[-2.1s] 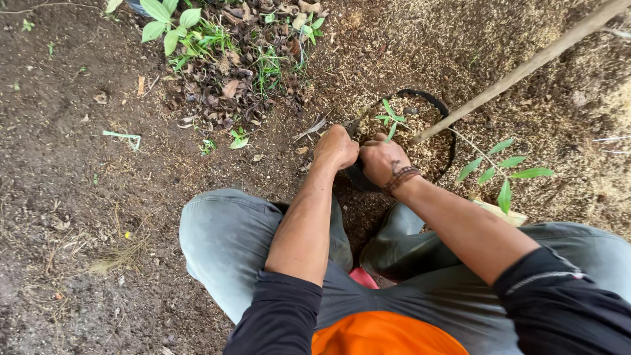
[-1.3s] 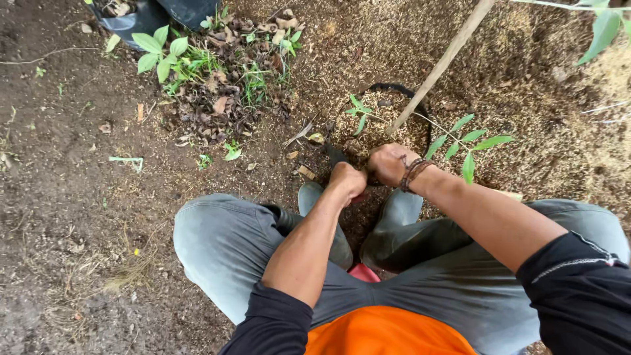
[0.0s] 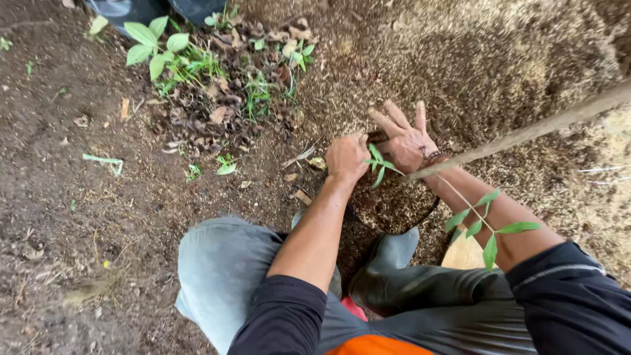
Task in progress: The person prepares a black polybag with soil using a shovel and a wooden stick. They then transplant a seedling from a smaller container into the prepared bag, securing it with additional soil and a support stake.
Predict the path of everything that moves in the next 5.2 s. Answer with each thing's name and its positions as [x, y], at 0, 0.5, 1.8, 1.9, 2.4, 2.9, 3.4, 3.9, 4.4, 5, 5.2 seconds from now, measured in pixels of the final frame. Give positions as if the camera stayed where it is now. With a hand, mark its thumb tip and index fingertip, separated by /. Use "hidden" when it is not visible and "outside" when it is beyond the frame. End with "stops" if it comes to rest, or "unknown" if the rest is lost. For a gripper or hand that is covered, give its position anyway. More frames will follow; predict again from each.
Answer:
black polybag with soil and sapling: [392, 185] [387, 187] [387, 181] [387, 183] [389, 179] [373, 171] [371, 172] [388, 180] [385, 177] [392, 179] [394, 180]
left hand: [364, 136]/[361, 150] [365, 138]/[365, 123] [388, 162]/[378, 155] [368, 130]/[358, 117] [378, 153]/[373, 151] [403, 201]/[403, 198] [398, 202]/[396, 201] [371, 189]/[375, 183] [358, 187]/[354, 183] [383, 170]/[381, 159] [378, 178]/[379, 140]
right hand: [385, 159]/[375, 150] [406, 159]/[400, 144] [395, 167]/[393, 148] [395, 168]/[392, 149] [422, 173]/[405, 169] [416, 176]/[427, 181] [424, 187]/[429, 186] [409, 173]/[399, 158] [413, 180]/[403, 163] [412, 167]/[402, 156] [436, 149]/[429, 141]

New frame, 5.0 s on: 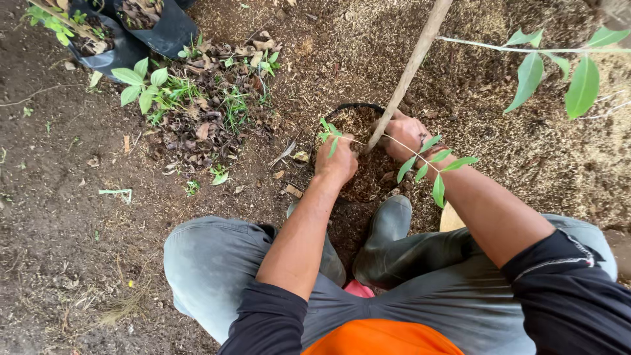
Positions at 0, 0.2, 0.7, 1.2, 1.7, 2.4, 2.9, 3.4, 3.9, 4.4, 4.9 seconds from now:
left hand: [351, 147]/[350, 138] [348, 156]/[343, 120] [350, 130]/[339, 130] [344, 134]/[346, 123] [345, 135]/[356, 109] [337, 141]/[342, 133] [312, 145]/[310, 158] [325, 137]/[321, 144] [376, 143]/[374, 138] [361, 143]/[361, 131] [316, 151]/[311, 164]
right hand: [378, 139]/[367, 131] [396, 117]/[390, 111] [437, 166]/[445, 127] [423, 126]/[417, 113] [367, 127]/[361, 114] [362, 161]/[360, 153] [328, 163]/[327, 158] [347, 176]/[336, 169] [380, 154]/[374, 141] [378, 141]/[372, 124] [403, 133]/[414, 135]

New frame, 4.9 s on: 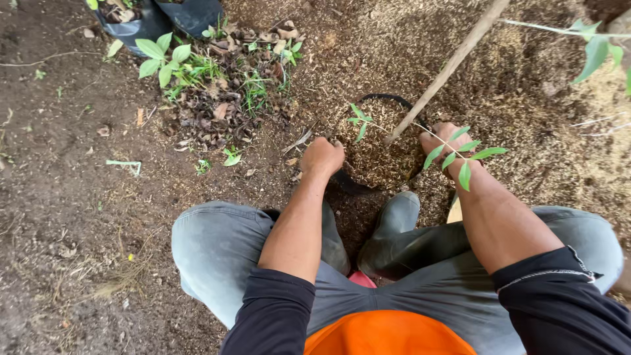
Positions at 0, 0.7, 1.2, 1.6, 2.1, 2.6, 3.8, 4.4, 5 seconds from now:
black polybag with soil and sapling: [379, 144] [380, 145] [380, 145] [385, 145] [381, 148] [377, 151] [368, 137] [370, 132] [368, 143]
left hand: [336, 141]/[328, 153] [338, 143]/[329, 151] [337, 141]/[333, 154] [340, 132]/[336, 143] [336, 141]/[327, 143] [333, 154]/[325, 158] [329, 136]/[311, 138] [324, 144]/[321, 140] [326, 122]/[323, 132]
right hand: [426, 134]/[435, 138] [449, 88]/[443, 84] [446, 54]/[436, 92] [471, 39]/[456, 89] [429, 74]/[430, 105] [410, 132]/[427, 146] [406, 117]/[416, 115] [341, 157]/[337, 156] [340, 160]/[338, 130]

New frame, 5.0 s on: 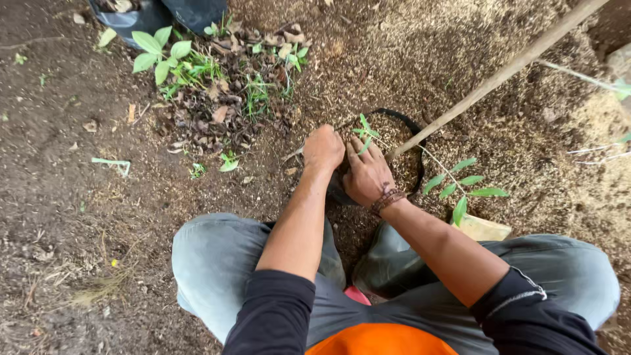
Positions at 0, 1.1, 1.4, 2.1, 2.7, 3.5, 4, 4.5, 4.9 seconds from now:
black polybag with soil and sapling: [381, 158] [387, 147] [403, 142] [389, 131] [331, 111] [259, 293] outside outside outside
left hand: [338, 133]/[334, 143] [360, 146]/[329, 128] [368, 150]/[339, 139] [363, 152]/[358, 160] [344, 156]/[347, 164] [311, 274]/[317, 278] outside outside outside
right hand: [351, 173]/[351, 143] [513, 130]/[499, 124] [484, 49]/[476, 40] [486, 6]/[491, 41] [457, 19]/[448, 62] outside/[366, 341] outside outside outside

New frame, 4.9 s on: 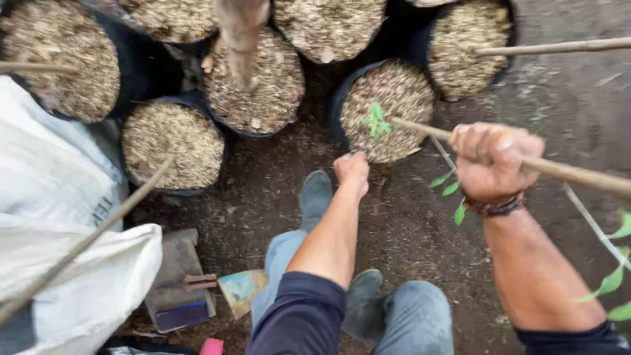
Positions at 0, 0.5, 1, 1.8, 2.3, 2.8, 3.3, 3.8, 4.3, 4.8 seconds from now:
black polybag with soil and sapling: [385, 112] [382, 104] outside outside outside hidden hidden hidden hidden hidden
cut plastic scoop: [243, 291] [243, 291] [243, 291] [243, 291] [243, 291] [243, 291] [243, 291] [243, 291] [243, 291] [366, 314]
left hand: [364, 159]/[362, 166] [379, 132]/[380, 139] [367, 120]/[364, 127] [420, 144]/[405, 154] [577, 156]/[569, 148] [581, 211]/[570, 206] [585, 270]/[579, 265] [499, 304]/[498, 297] [448, 257]/[453, 272] [504, 221]/[514, 228]
right hand: [510, 142]/[497, 168] [492, 47]/[482, 77] [481, 131]/[493, 109] [618, 190]/[602, 198] outside [604, 312]/[585, 316] outside outside [370, 331]/[352, 328] [376, 329]/[370, 328]

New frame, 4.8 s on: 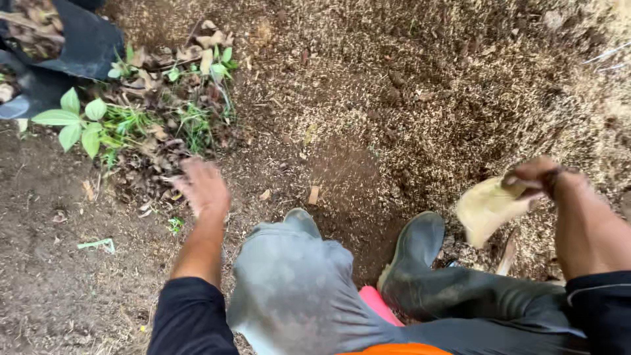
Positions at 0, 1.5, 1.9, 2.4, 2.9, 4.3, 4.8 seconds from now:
cut plastic scoop: [490, 208] [262, 66] [428, 82] [436, 134] [398, 213] [569, 249] [569, 249]
left hand: [212, 189]/[206, 166] [231, 145]/[204, 131] [213, 152]/[185, 145] [244, 134]/[221, 121] [363, 149]/[343, 115] [338, 216]/[328, 168] [363, 215]/[355, 161]
right hand: [500, 179]/[504, 178] [282, 62]/[293, 65] [453, 70]/[466, 78] [458, 127]/[474, 123] [410, 204]/[420, 192] [468, 341]/[485, 322] [495, 354]/outside

